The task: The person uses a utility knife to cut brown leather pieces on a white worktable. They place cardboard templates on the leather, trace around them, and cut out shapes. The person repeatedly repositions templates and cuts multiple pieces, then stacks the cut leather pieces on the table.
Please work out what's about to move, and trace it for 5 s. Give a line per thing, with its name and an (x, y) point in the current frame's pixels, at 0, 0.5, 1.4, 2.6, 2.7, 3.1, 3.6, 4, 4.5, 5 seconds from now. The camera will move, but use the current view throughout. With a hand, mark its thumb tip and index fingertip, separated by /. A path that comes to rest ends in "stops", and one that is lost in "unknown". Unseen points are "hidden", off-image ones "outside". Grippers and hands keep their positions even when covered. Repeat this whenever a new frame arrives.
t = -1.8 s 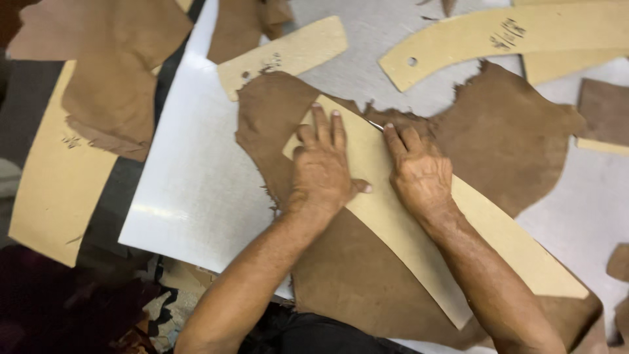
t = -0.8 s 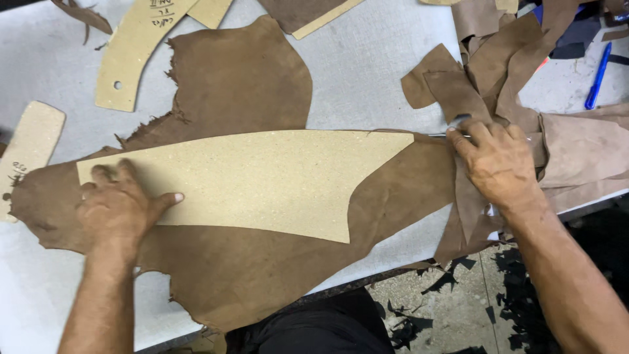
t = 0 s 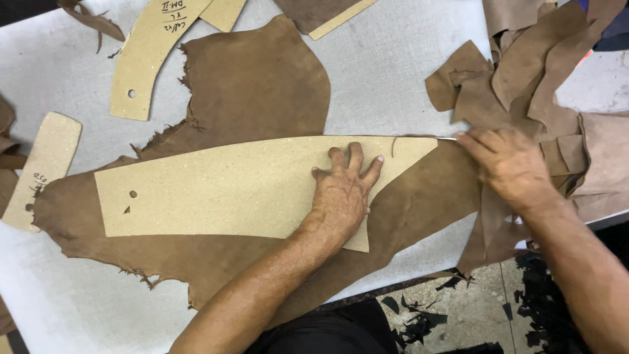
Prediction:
utility knife: (453, 139) (444, 148) (443, 165) (385, 264) (386, 271) (301, 240) (151, 221) (203, 219) (390, 249) (383, 236)
large tapered cardboard template: (260, 189) (246, 188) (253, 196) (285, 184) (274, 179) (285, 173) (301, 162) (291, 163) (268, 170) (250, 165)
left hand: (367, 211)/(379, 161) (371, 174)/(422, 143) (390, 176)/(440, 142) (282, 187)/(299, 163) (211, 191)/(218, 162) (150, 198)/(168, 177) (174, 168)/(200, 149) (148, 180)/(185, 164) (114, 209)/(162, 167) (115, 199)/(85, 191)
right hand: (478, 156)/(455, 131) (454, 174)/(452, 154) (439, 176)/(440, 173) (390, 290)/(389, 266) (391, 287)/(390, 263) (310, 253)/(301, 234) (179, 234)/(157, 218) (235, 232)/(218, 215) (419, 275)/(399, 245) (370, 228)/(369, 206)

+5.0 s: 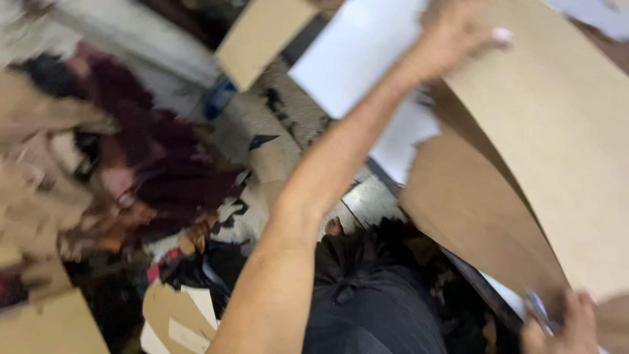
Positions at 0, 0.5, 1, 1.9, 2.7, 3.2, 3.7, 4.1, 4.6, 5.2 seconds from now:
utility knife: (538, 309) (397, 227) (410, 269) hidden (488, 299) outside outside outside outside (548, 275)
large tapered cardboard template: (560, 138) (204, 135) (255, 190) (291, 185) stops
long pale brown leather panel: outside outside outside outside (572, 200) (532, 184) (532, 184) (478, 196) (534, 160) (538, 159)
left hand: (512, 30)/outside (177, 235)/(177, 222) (271, 242)/(254, 235) outside (424, 142)/(442, 123) (451, 93)/(450, 76) (429, 82)/(465, 68) (401, 62)/(406, 69) (482, 29)/(472, 18) (451, 30)/(438, 22)
right hand: (534, 291)/(572, 282) (397, 220)/(395, 211) (412, 270)/(413, 250) (510, 302)/(523, 295) (488, 285)/(505, 284) outside outside outside outside (557, 276)/(565, 282)

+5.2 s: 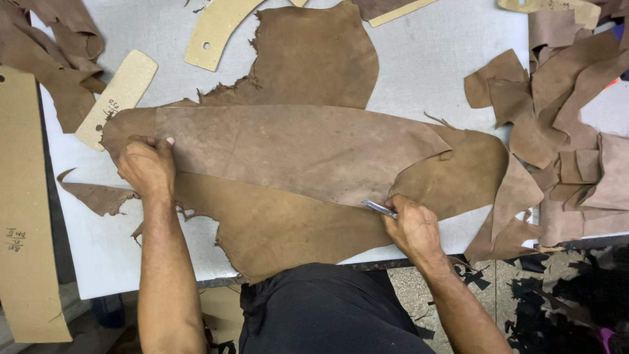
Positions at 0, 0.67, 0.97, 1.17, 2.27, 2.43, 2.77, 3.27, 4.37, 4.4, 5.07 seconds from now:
utility knife: (380, 209) (433, 189) (430, 191) (439, 189) (497, 299) (469, 264) (413, 193) (412, 198) (413, 180) (396, 181) (392, 77)
large brown leather hide: (280, 228) (280, 228) (280, 228) (280, 228) (280, 228) (280, 228) (294, 233) (324, 228) (297, 229) (301, 226) (174, 208)
long pale brown leather panel: (305, 152) (310, 157) (343, 159) (342, 155) (617, 168) (615, 156) outside outside hidden hidden hidden
long brown leather panel: hidden hidden (262, 122) (338, 146) (617, 161) (616, 149) outside outside hidden hidden hidden
ragged brown leather offcut: (313, 59) (313, 59) (313, 59) (313, 59) (313, 59) (313, 59) (313, 59) (313, 59) (313, 59) (313, 59) (325, 51)
left hand: (169, 141)/(154, 146) (163, 132)/(150, 134) (284, 155)/(274, 160) (300, 145)/(280, 132) (626, 148)/outside outside unknown
right hand: (383, 207)/(392, 201) (434, 175)/(445, 185) (434, 178)/(444, 186) (438, 175)/(447, 184) (494, 274)/(497, 275) (553, 255)/(555, 254) (424, 186)/(435, 173) (429, 194)/(433, 183) (408, 176)/(406, 170) (389, 179)/(385, 173) (373, 86)/(393, 92)

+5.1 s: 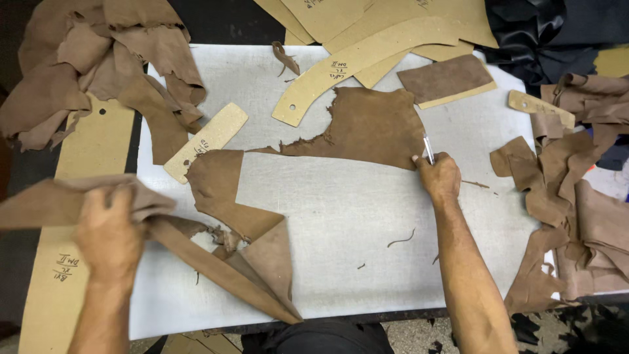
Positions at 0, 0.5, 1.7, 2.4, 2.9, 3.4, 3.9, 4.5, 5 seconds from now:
utility knife: (429, 151) (439, 141) (424, 218) (472, 87) (481, 178) (434, 219) (420, 240) (413, 251) (411, 244)
large brown leather hide: (231, 251) (218, 218) stops
ragged brown leather offcut: (371, 126) (378, 126) (356, 195) (367, 197) (365, 202) (369, 207) (374, 214) stops
small rectangular cardboard template: (457, 95) (457, 95) (457, 95) (439, 103) (446, 103) (378, 200) stops
grayish brown leather rectangle: (444, 79) (444, 79) (444, 79) (437, 82) (464, 88) (465, 113) stops
left hand: (131, 209)/(123, 185) (318, 146)/(306, 144) (399, 223)/(380, 182) (339, 184)/(326, 155) (282, 218)/(284, 208) (324, 211)/(327, 196) (325, 215)/(329, 180) stops
right hand: (414, 157)/(429, 163) (420, 148)/(426, 146) (411, 218)/(414, 217) (472, 93)/(487, 71) (483, 141)/(478, 145) (411, 223)/(411, 225) (416, 234)/(419, 224) (414, 245)/(412, 233) (413, 238)/(412, 227)

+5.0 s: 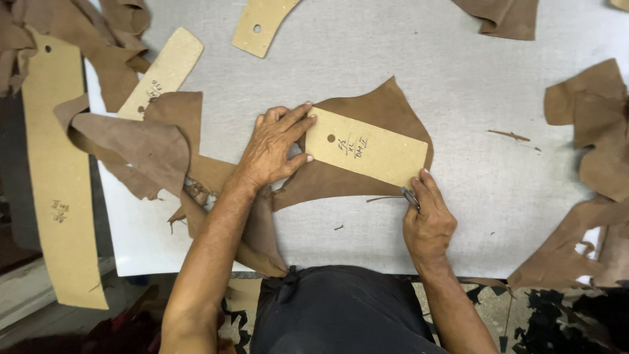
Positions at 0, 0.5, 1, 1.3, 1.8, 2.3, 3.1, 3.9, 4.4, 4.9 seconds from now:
utility knife: (412, 200) (415, 198) (425, 197) (425, 194) (375, 116) (339, 114) (437, 156) (328, 149) (338, 171) (437, 188)
small rectangular cardboard template: (366, 148) (366, 147) (368, 147) (368, 146) (353, 141) (359, 142) (367, 144) (384, 154) (387, 152) (372, 149)
left hand: (309, 164)/(314, 119) (307, 166)/(310, 121) (312, 167)/(315, 123) (311, 166)/(314, 123) (385, 200)/(378, 153) (378, 200)/(374, 159) (362, 164)/(397, 135) (392, 141)/(387, 131) (359, 134)/(406, 134) (333, 126)/(388, 131)
right hand: (416, 193)/(416, 180) (416, 188)/(418, 174) (423, 186)/(423, 173) (423, 188)/(424, 175) (399, 130)/(387, 113) (372, 141)/(353, 113) (437, 176)/(443, 154) (326, 146)/(333, 135) (358, 190)/(346, 172) (464, 198)/(440, 179)

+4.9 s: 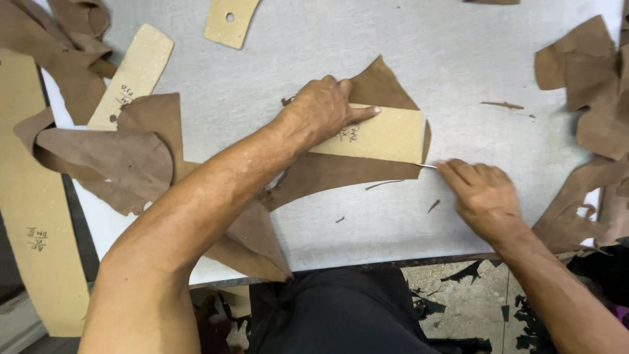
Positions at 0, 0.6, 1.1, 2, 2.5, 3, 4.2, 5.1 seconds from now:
utility knife: (431, 166) (384, 158) outside (451, 85) outside hidden (408, 165) (315, 150)
ragged brown leather offcut: (339, 172) (339, 172) (339, 172) (339, 172) (339, 172) (339, 172) (319, 169) (306, 176)
small rectangular cardboard template: (362, 133) (235, 51) stops
grayish brown leather rectangle: outside outside outside (431, 100) outside hidden hidden hidden
brown leather rectangle: hidden (341, 132) (408, 109) (515, 132) (585, 148) hidden hidden hidden
left hand: (319, 114)/(376, 113) (312, 137)/(321, 68) (348, 121)/(336, 108) (364, 113)/(350, 98) (514, 157)/(511, 141) (424, 124)/(422, 115) (286, 181)/(287, 149) (303, 160)/(302, 141)
right hand: (460, 172)/(434, 156) (399, 153)/(399, 148) outside (450, 103)/(462, 95) outside unknown

